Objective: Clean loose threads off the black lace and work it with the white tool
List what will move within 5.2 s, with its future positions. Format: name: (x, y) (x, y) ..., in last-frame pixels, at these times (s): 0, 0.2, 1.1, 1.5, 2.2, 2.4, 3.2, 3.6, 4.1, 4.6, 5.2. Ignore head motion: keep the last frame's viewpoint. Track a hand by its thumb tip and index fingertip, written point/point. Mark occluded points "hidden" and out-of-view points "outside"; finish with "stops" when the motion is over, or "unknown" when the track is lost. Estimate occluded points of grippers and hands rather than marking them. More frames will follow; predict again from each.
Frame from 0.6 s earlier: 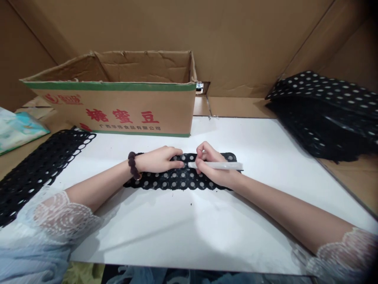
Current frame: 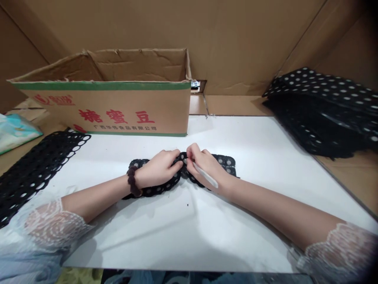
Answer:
white pen-shaped tool: (205, 175) (206, 176) (216, 166) (215, 165) (209, 168) (211, 166) (215, 164) (210, 162) (207, 160) (206, 159) (217, 158)
left hand: (183, 162)/(179, 165) (182, 161)/(176, 165) (179, 165)/(178, 169) (179, 163)/(179, 164) (176, 164)/(181, 153) (176, 161)/(180, 154) (178, 160)/(174, 154) (181, 185)/(171, 176) (178, 177)/(171, 179) (178, 171)/(173, 177) (179, 178)/(170, 177)
right hand: (188, 161)/(188, 160) (190, 160)/(191, 160) (195, 163)/(199, 162) (194, 161)/(198, 160) (190, 162)/(194, 159) (193, 162)/(196, 159) (197, 160)/(198, 159) (196, 165)/(198, 161) (194, 165)/(196, 160) (193, 165)/(195, 161) (199, 162)/(204, 158)

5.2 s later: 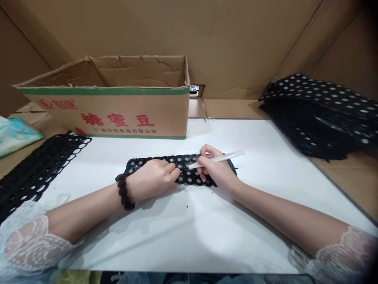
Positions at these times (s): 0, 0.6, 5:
black dotted lace strip: (182, 170) (182, 171) (172, 171)
white pen-shaped tool: (216, 159) (212, 166) (220, 154)
right hand: (199, 163)/(203, 160) (197, 173)/(200, 167) (203, 153)/(208, 153)

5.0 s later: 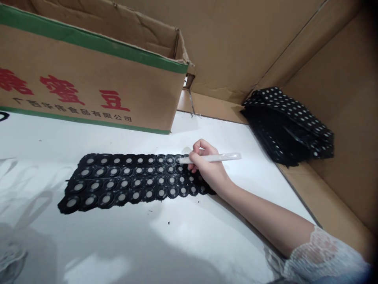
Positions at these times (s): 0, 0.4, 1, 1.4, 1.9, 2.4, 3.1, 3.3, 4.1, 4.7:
black dotted lace strip: (148, 180) (148, 180) (163, 180) (165, 182) (166, 181) (165, 182) (164, 182) (164, 182) (162, 181) (161, 180)
white pen-shaped tool: (210, 159) (208, 157) (208, 159) (206, 162) (206, 165) (207, 166) (206, 164) (201, 169) (204, 164) (203, 168)
right hand: (191, 156)/(197, 156) (190, 154)/(195, 154) (191, 156)/(196, 155) (190, 158)/(194, 158) (188, 161)/(194, 161) (188, 158)/(195, 159) (187, 156)/(192, 156) (182, 160)/(186, 159) (187, 159)/(192, 157) (185, 163)/(189, 162)

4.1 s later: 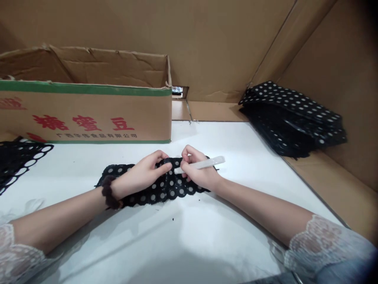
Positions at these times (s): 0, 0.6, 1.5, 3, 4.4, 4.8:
white pen-shaped tool: (200, 165) (199, 168) (196, 166) (195, 167) (188, 158) (189, 158)
left hand: (171, 165)/(170, 164) (170, 172)/(164, 172) (169, 172)/(165, 163) (163, 173)/(164, 174) (161, 182)/(162, 185) (159, 180)/(159, 187)
right hand: (184, 163)/(188, 160) (182, 166)/(186, 165) (179, 166)/(185, 165) (183, 169)/(187, 166) (178, 167)/(181, 172) (181, 166)/(184, 164)

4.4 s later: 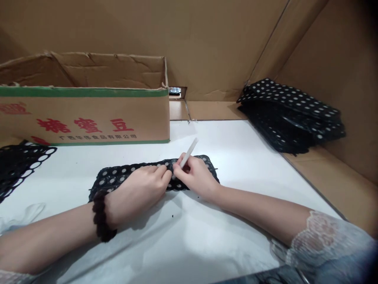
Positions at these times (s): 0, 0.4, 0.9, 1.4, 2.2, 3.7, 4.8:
white pen-shaped tool: (186, 156) (187, 156) (194, 155) (188, 161) (187, 159) (191, 157) (197, 153)
left hand: (160, 181)/(161, 184) (158, 179)/(158, 185) (161, 182)/(157, 185) (166, 186)/(158, 190) (168, 187)/(160, 192) (174, 184)/(169, 190) (170, 180)/(170, 184)
right hand: (177, 165)/(179, 171) (180, 164)/(182, 163) (183, 161)/(186, 160) (181, 170)/(184, 165) (179, 169)/(183, 167) (187, 170)/(187, 163) (190, 160)/(193, 157)

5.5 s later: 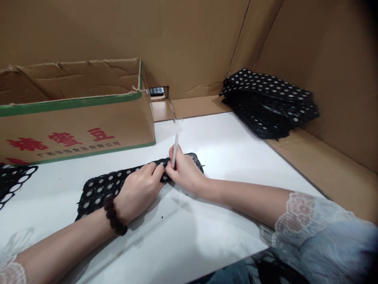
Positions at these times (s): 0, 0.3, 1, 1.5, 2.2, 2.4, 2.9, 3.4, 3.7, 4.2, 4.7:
black dotted lace strip: (142, 178) (148, 180) (151, 184) (149, 184) (149, 184) (150, 184) (150, 186) (148, 186) (146, 185) stops
white pen-shaped tool: (175, 152) (181, 145) (189, 159) (190, 156) (183, 175) (187, 157) (189, 158) (187, 181) (192, 156) stops
left hand: (161, 178)/(157, 180) (159, 174)/(159, 162) (158, 165)/(162, 162) (158, 163)/(161, 161) (157, 164)/(161, 166) (156, 165)/(160, 166) (163, 172)/(161, 171) (161, 174)/(161, 173) (158, 171)/(158, 169) (163, 164)/(164, 163) (163, 163)/(163, 162)
right hand: (171, 164)/(170, 158) (171, 153)/(175, 152) (170, 164)/(176, 169) (172, 158)/(177, 166) (165, 165)/(167, 164) (169, 161)/(174, 167) (174, 166)/(181, 173) (166, 172)/(169, 171) (173, 161)/(181, 170) (173, 158)/(179, 167) (174, 157)/(180, 168)

